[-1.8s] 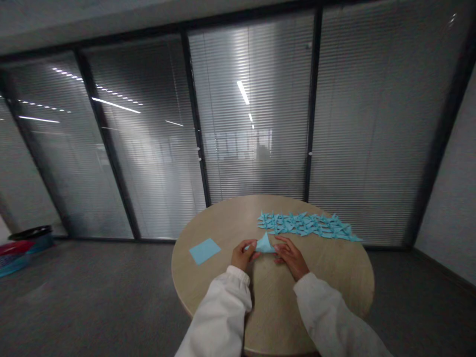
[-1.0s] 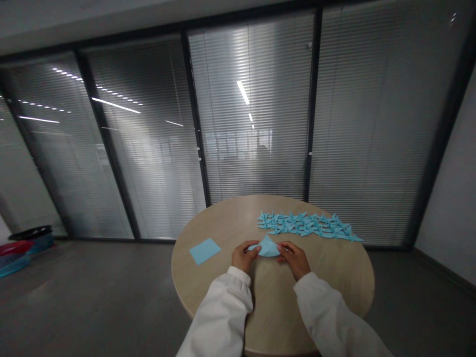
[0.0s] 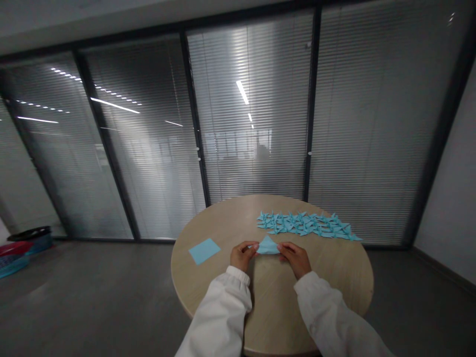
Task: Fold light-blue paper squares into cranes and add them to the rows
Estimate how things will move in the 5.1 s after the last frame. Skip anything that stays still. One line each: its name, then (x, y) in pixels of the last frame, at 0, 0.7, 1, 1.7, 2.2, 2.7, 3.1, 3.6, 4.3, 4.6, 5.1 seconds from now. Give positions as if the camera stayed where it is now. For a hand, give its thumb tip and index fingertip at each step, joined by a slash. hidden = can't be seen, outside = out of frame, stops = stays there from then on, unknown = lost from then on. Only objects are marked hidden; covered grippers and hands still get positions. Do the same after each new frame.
left hand: (260, 246)/(259, 245) (265, 252)/(266, 248) (265, 252)/(266, 249) (264, 248)/(263, 242) (264, 249)/(263, 246) (261, 245)/(259, 241) (265, 253)/(259, 236) (262, 247)/(263, 242) (263, 247)/(263, 243) (265, 248)/(266, 245) (268, 252)/(267, 248)
right hand: (280, 246)/(278, 245) (275, 251)/(272, 245) (274, 251)/(271, 248) (272, 256)/(270, 254) (272, 256)/(270, 255) (281, 245)/(280, 244) (280, 245)/(280, 243) (277, 248)/(275, 243) (276, 249)/(274, 247) (274, 250)/(272, 249) (271, 252)/(273, 251)

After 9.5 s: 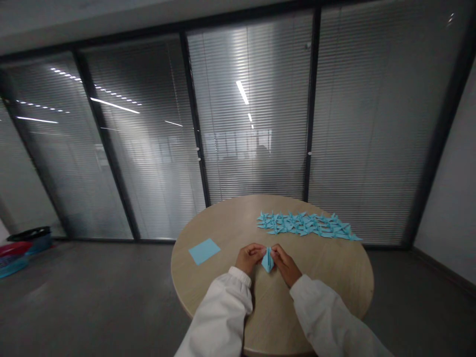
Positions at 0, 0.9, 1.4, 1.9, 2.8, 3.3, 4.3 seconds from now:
left hand: (267, 252)/(266, 252) (271, 262)/(270, 250) (268, 255)/(262, 240) (263, 247)/(262, 243) (263, 249)/(263, 247) (263, 250)/(263, 248) (266, 251)/(264, 243)
right hand: (272, 252)/(271, 258) (272, 252)/(272, 247) stops

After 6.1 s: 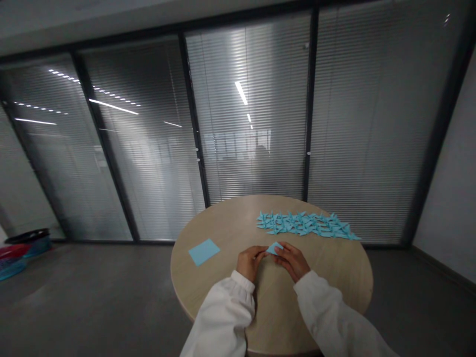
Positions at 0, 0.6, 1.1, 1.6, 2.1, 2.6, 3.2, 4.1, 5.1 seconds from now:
left hand: (268, 253)/(271, 250) (271, 254)/(271, 251) (266, 251)/(267, 246) (267, 254)/(269, 256) (272, 258)/(269, 262) (272, 258)/(269, 263) (270, 257)/(269, 255) stops
right hand: (276, 249)/(275, 247) (274, 251)/(273, 251) (276, 250)/(273, 250) (276, 250)/(274, 253) (273, 254)/(270, 255) (275, 252)/(274, 255) (270, 259)/(269, 260) (272, 256)/(274, 262) (269, 261)/(273, 270)

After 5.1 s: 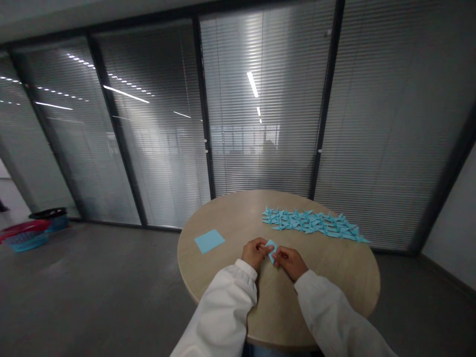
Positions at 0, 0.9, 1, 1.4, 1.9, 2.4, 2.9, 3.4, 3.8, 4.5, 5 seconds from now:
right hand: (273, 254)/(276, 263) (271, 262)/(268, 252) (270, 262)/(267, 253) (272, 255)/(269, 257) (274, 254)/(271, 253) (279, 248)/(276, 252) (277, 246)/(277, 243) (274, 252)/(277, 256) (275, 252)/(274, 256) (271, 255)/(272, 250) (270, 261)/(268, 254)

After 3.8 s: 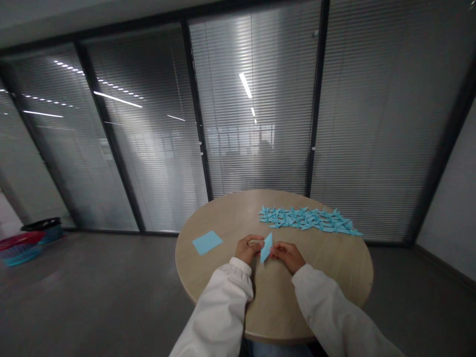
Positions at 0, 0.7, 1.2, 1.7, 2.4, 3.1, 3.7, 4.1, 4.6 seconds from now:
left hand: (266, 243)/(263, 241) (269, 243)/(271, 251) (263, 239)/(260, 243) (267, 245)/(264, 248) (271, 248)/(270, 251) (270, 248)/(267, 249) (272, 252)/(266, 243) (270, 248)/(268, 250) (266, 243)/(262, 243)
right hand: (272, 249)/(271, 254) (268, 253)/(269, 248) (267, 259)/(265, 253) (269, 251)/(268, 252) (275, 243)/(275, 243) (270, 249)/(272, 251) (273, 245)/(273, 248) (272, 247)/(271, 245) (270, 253)/(269, 250)

